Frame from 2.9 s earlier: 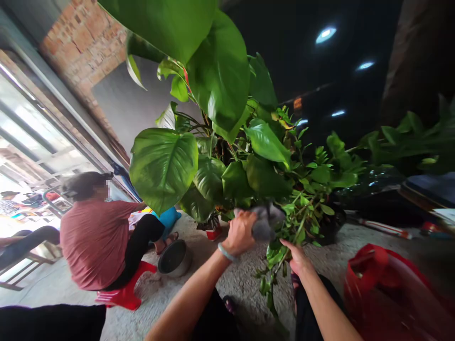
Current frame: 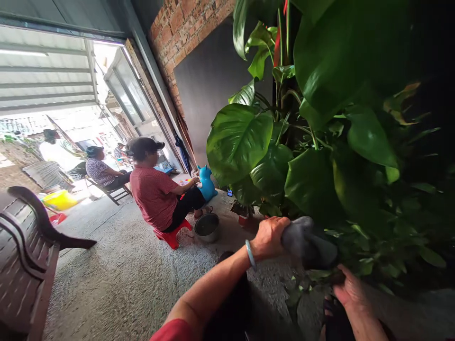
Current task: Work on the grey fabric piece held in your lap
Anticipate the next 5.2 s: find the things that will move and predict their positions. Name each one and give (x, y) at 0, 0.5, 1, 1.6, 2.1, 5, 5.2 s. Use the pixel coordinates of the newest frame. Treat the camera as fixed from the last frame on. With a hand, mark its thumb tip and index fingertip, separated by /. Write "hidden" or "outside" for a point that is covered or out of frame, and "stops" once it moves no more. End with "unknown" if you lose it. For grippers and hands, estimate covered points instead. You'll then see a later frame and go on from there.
grey cloth: (307, 242) (280, 204) (269, 235) (264, 227) (272, 223) (268, 253) (234, 188)
left hand: (288, 248)/(290, 234) (267, 208)/(269, 192) (251, 235)/(258, 226) (248, 230)/(254, 220) (261, 223)/(263, 216) (265, 263)/(263, 247) (238, 199)/(233, 189)

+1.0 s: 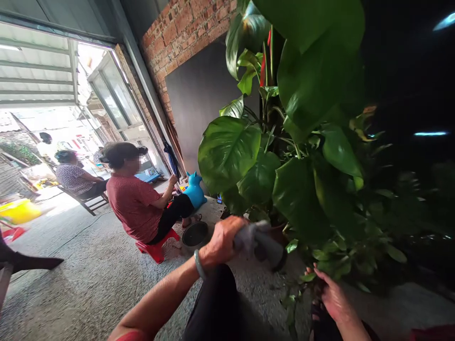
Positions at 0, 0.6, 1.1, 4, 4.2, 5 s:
grey cloth: (259, 242) (254, 234) (261, 230) (258, 260) (225, 196) (256, 239)
left hand: (242, 243)/(248, 233) (238, 238)/(244, 227) (250, 230)/(253, 223) (255, 271)/(253, 255) (229, 206)/(224, 197) (249, 243)/(249, 233)

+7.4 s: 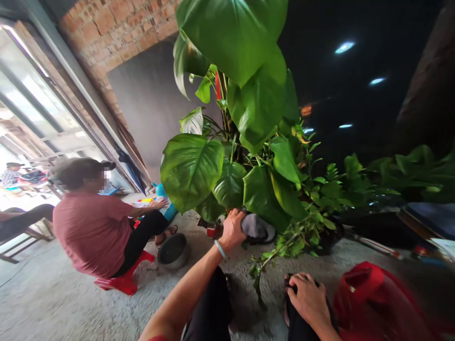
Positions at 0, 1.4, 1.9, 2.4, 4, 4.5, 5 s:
grey cloth: (257, 227) (226, 222) (240, 218) (257, 212) (321, 286) (256, 296) (251, 288)
left hand: (246, 231)/(248, 220) (217, 232)/(220, 225) unknown

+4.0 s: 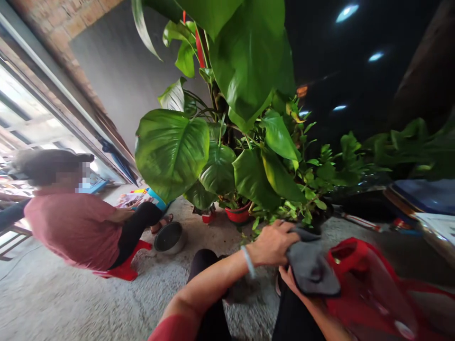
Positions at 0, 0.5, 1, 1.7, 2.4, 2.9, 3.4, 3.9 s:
grey cloth: (311, 264) (248, 277) (244, 270) (239, 262) (237, 211) (231, 245) (241, 247) (251, 241)
left hand: (289, 254)/(296, 243) (248, 255)/(247, 257) unknown

